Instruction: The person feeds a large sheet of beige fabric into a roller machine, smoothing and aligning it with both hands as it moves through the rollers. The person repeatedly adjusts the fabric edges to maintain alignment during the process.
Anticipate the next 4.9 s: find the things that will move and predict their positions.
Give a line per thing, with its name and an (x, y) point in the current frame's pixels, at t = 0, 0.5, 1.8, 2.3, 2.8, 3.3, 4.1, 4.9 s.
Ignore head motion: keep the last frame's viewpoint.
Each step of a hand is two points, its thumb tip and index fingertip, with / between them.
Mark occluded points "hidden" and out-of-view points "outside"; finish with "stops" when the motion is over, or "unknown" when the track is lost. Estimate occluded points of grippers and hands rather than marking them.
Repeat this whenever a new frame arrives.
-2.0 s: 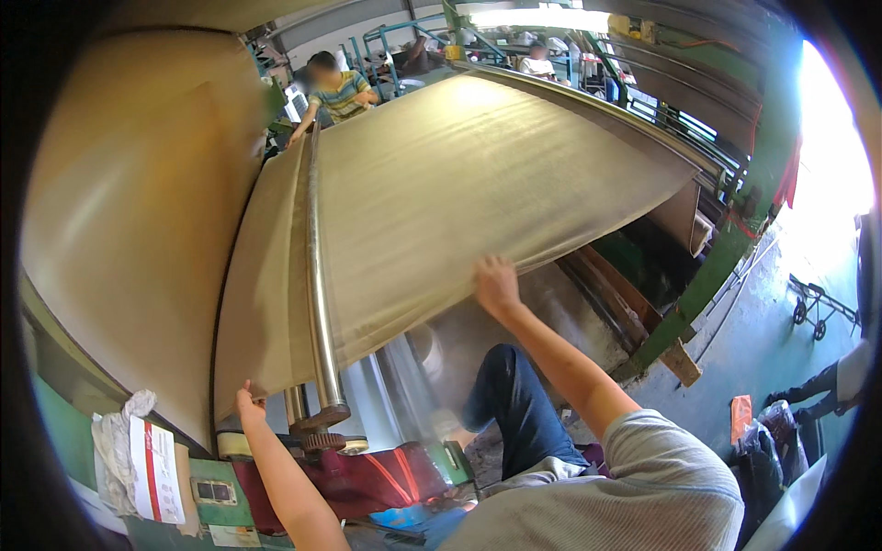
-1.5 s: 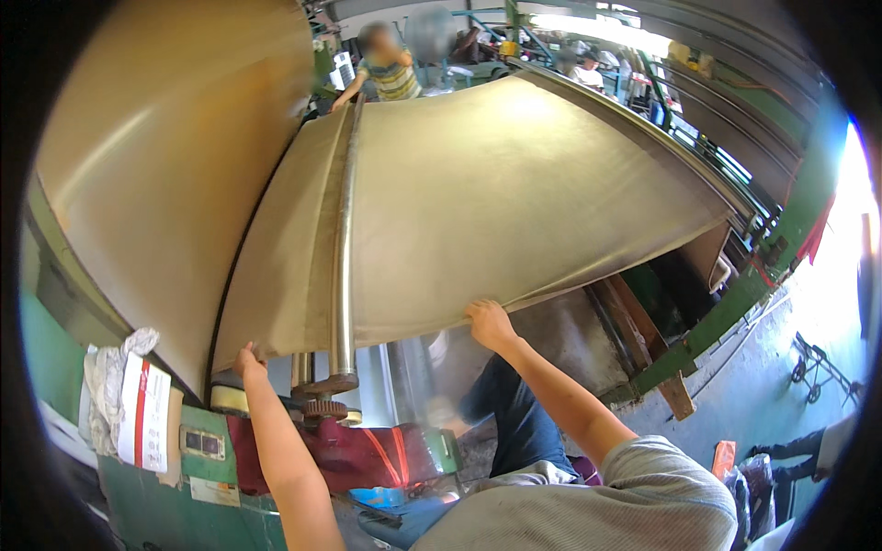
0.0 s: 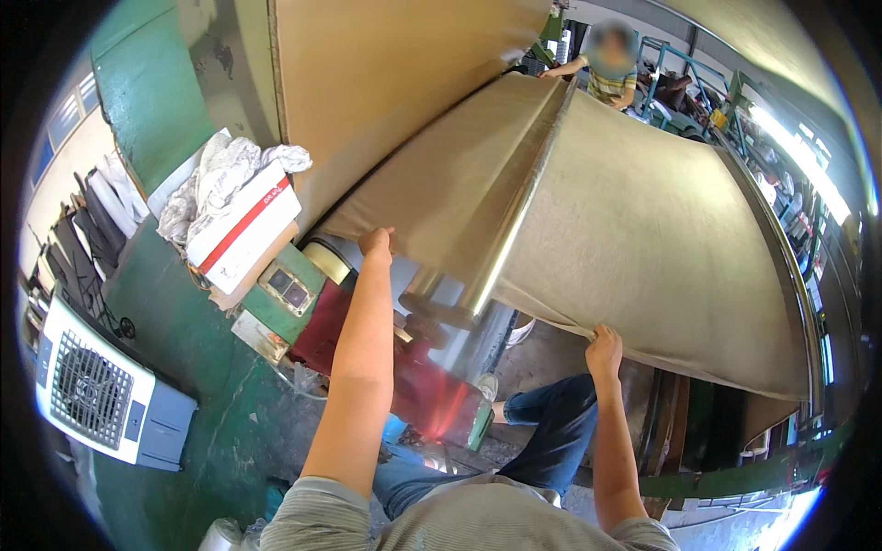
large beige fabric sheet: (593, 220) (598, 224) (610, 206) (590, 201) (565, 214) (546, 214) (601, 204) (627, 240)
left hand: (391, 228)/(388, 230) (396, 225)/(390, 227) (409, 223)/(407, 223) (409, 220)/(406, 224) (400, 213)/(402, 216) (399, 216)/(395, 219) (409, 219)/(404, 221) (373, 222)/(367, 226)
right hand: (602, 338)/(599, 336) (567, 321)/(564, 316) (588, 327)/(585, 322) (582, 316)/(580, 309) (624, 329)/(626, 326) (582, 319)/(584, 315) (657, 319)/(659, 312) (581, 340)/(581, 336)

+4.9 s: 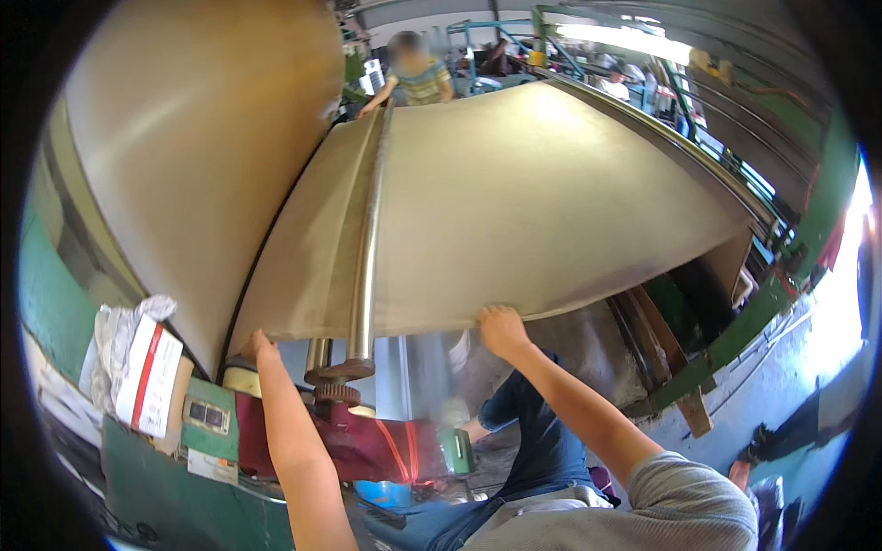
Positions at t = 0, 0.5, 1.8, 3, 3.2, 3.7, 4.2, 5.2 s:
large beige fabric sheet: (475, 214) (488, 210) (538, 198) (491, 205) stops
left hand: (260, 329)/(259, 336) (277, 341)/(266, 324) (269, 336)/(270, 338) (278, 329)/(277, 332) (267, 337)/(266, 340) (281, 328)/(281, 330) (275, 332)/(276, 336) (272, 335)/(273, 336)
right hand: (488, 325)/(487, 321) (458, 325)/(455, 317) (481, 328)/(481, 320) (525, 371)/(527, 360) (524, 370)/(526, 359) (524, 345)/(529, 339) (551, 287)/(545, 300) (536, 267)/(527, 280)

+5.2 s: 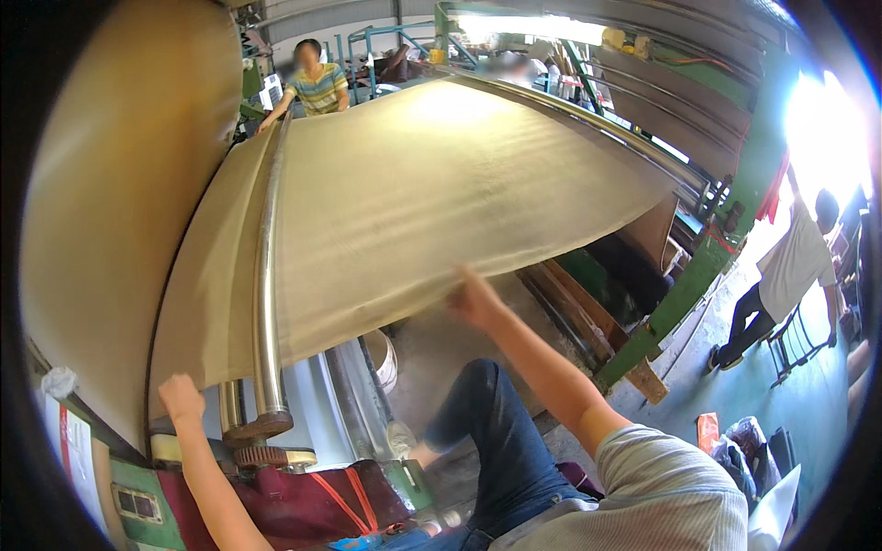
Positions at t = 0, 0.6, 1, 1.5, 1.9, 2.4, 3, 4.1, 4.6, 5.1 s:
left hand: (186, 392)/(187, 393) (185, 396)/(184, 393) (181, 399)/(183, 399) (181, 399)/(184, 399) (196, 384)/(199, 385) (200, 388)/(202, 388) (198, 389)/(200, 387) (198, 385)/(201, 382) (199, 381)/(202, 381) (180, 399)/(184, 401)
right hand: (454, 268)/(446, 284) (429, 328)/(431, 351) (382, 338)/(386, 365) (383, 297)/(385, 317) (471, 309)/(470, 329) (413, 340)/(418, 366) (381, 317)/(382, 334) (395, 337)/(394, 364) (471, 262)/(461, 275) (423, 334)/(423, 360)

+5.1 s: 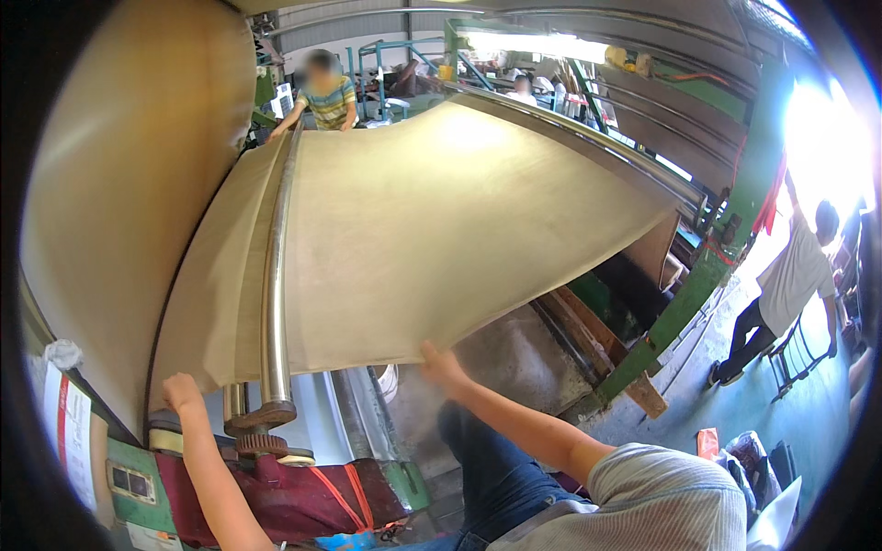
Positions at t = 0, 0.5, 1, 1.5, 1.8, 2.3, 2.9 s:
left hand: (184, 390)/(187, 392) (189, 396)/(189, 393) (191, 382)/(194, 382) (191, 385)/(193, 386) (200, 376)/(203, 379) stops
right hand: (427, 337)/(426, 362) (373, 341)/(380, 364) (465, 309)/(458, 329) (411, 342)/(409, 369) (384, 332)/(391, 350) (469, 314)/(467, 331) (401, 342)/(401, 371)

